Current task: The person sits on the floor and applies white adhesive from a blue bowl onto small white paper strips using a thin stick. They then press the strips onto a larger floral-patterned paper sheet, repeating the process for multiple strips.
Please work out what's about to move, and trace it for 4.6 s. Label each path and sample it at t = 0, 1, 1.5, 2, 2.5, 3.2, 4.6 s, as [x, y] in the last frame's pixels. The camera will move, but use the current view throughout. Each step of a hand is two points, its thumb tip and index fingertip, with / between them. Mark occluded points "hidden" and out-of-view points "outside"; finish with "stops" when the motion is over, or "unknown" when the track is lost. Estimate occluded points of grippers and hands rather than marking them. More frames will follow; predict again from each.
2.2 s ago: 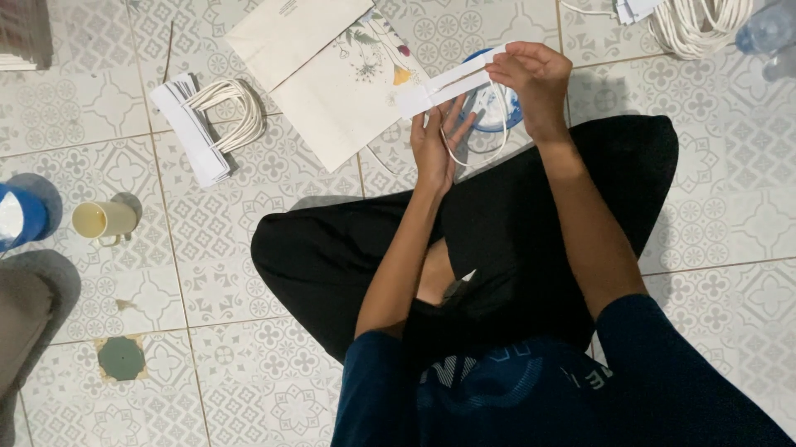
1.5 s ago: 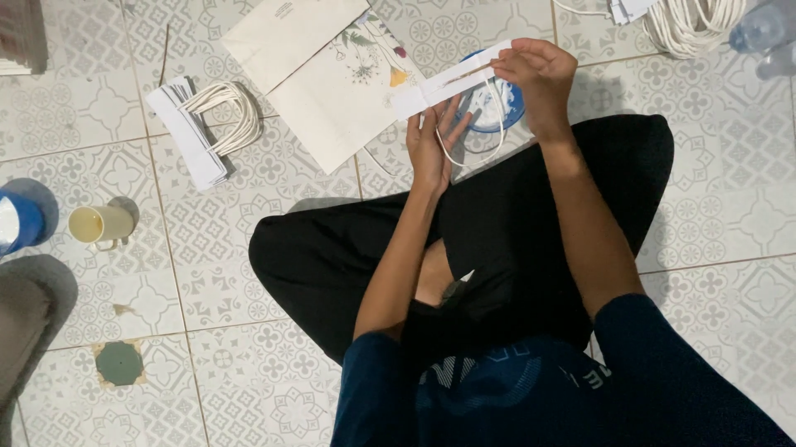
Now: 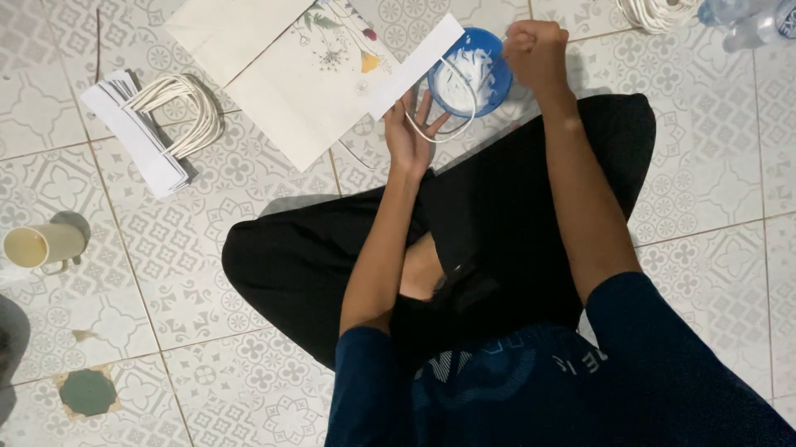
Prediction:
white paper strip with cord handle: [415, 67] [428, 64] [440, 65] [441, 65] [442, 64] [439, 65] [422, 64]
thin wooden glue stick: [502, 53] [526, 29] [491, 39] [493, 39] [497, 38] [507, 32] [531, 20]
left hand: [396, 102]/[402, 90] [404, 98]/[407, 86] [418, 97]/[422, 81] [417, 96]/[419, 79] [417, 97]/[419, 80] [412, 97]/[415, 83] [392, 101]/[397, 94]
right hand: [523, 36]/[506, 40] [567, 11]/[562, 0] [522, 22]/[524, 6] [523, 24]/[525, 9] [525, 23]/[530, 7] [534, 19]/[537, 2] [576, 5]/outside

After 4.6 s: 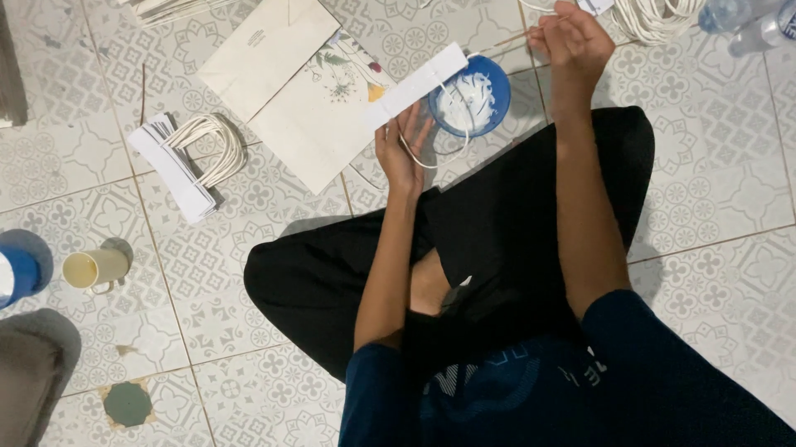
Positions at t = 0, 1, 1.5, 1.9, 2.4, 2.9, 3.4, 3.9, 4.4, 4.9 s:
white paper strip with cord handle: [417, 86] [401, 88] [400, 86] [399, 86] [395, 86] [407, 103] [431, 122] [360, 91] [402, 104] [440, 121]
thin wooden glue stick: [510, 40] [503, 67] [507, 65] [507, 63] [510, 64] [501, 46] [451, 69] [480, 79] [503, 54] [455, 72]
left hand: [391, 121]/[396, 115] [381, 123]/[388, 119] [378, 122]/[386, 119] [377, 122]/[383, 112] [374, 119]/[382, 114] [372, 114]/[381, 117] [396, 126]/[403, 128] [332, 112]/[339, 112] [370, 116]/[376, 116] [406, 124]/[413, 118]
right hand: [550, 23]/[554, 7] [525, 48]/[509, 36] [522, 42]/[514, 35] [523, 36]/[519, 27] [532, 38]/[529, 29] [544, 9]/outside [477, 28]/[478, 23] [488, 49]/[489, 49] [527, 23]/[525, 19] [479, 38]/[481, 19]

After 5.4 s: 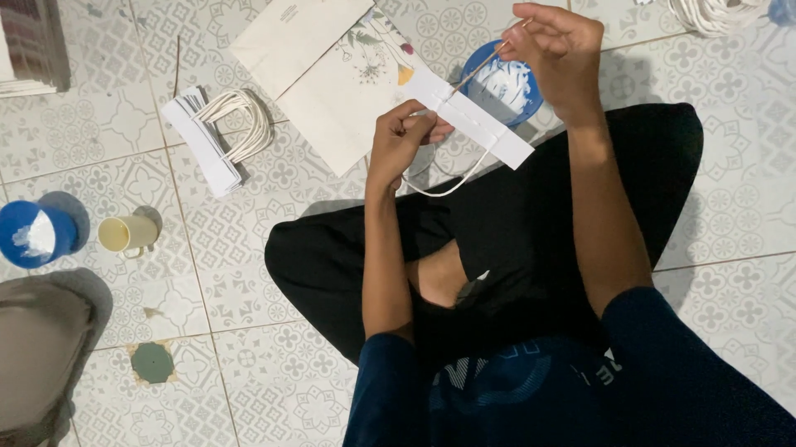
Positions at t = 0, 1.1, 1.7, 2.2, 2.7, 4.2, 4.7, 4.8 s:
white paper strip with cord handle: [469, 117] [464, 121] [465, 121] [458, 120] [445, 118] [427, 114] [436, 116] [438, 116]
thin wooden glue stick: [484, 63] [476, 67] [476, 70] [479, 80] [483, 87] [483, 95] [480, 90] [479, 89]
left hand: [432, 118]/[440, 117] [432, 122]/[439, 123] [430, 123]/[438, 121] [422, 121]/[430, 114] [408, 118]/[415, 111] [387, 116]/[393, 114] [398, 117]/[401, 114] [400, 117]/[405, 113]
right hand: [513, 32]/[516, 8] [503, 33]/[504, 11] [504, 35]/[505, 9] [503, 44]/[501, 20] [501, 52]/[497, 29] stops

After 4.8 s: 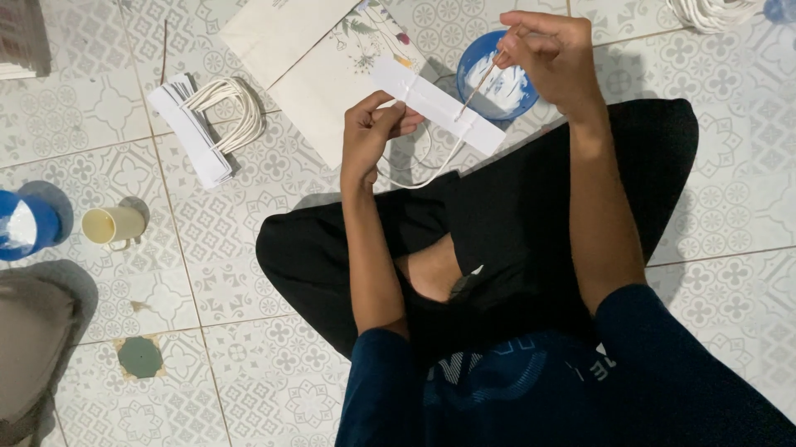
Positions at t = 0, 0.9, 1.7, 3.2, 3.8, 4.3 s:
white paper strip with cord handle: [439, 107] [470, 117] [475, 119] [424, 103] stops
left hand: [400, 106]/[405, 103] [434, 115]/[443, 112] [439, 118]/[449, 115] [384, 106]/[388, 104] stops

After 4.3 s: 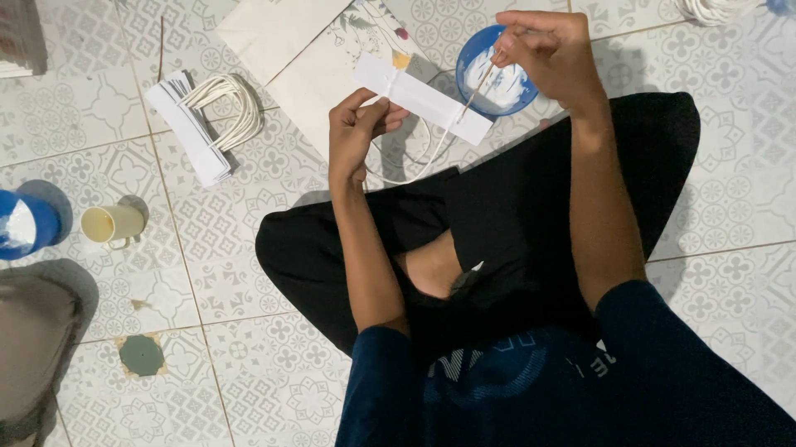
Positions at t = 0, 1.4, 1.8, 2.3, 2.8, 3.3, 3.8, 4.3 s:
white paper strip with cord handle: [423, 99] [429, 101] [438, 103] [450, 105] [459, 107] [410, 84] [415, 86] [439, 98]
thin wooden glue stick: [481, 82] [482, 79] [483, 77] [480, 74] [486, 53] [518, 58] [513, 49] [466, 65]
left hand: [383, 103]/[387, 101] [388, 103]/[393, 102] [399, 102]/[402, 101] [413, 106]/[420, 100] [426, 110]/[434, 105] [378, 95]/[385, 94] [381, 95]/[385, 94] [401, 102]/[408, 102]
right hand: [503, 42]/[503, 13] [501, 41]/[500, 15] [503, 38]/[501, 14] [505, 32]/[502, 10] [524, 11]/[523, 8] [533, 21]/[538, 14] [545, 12]/outside [495, 28]/[493, 13]

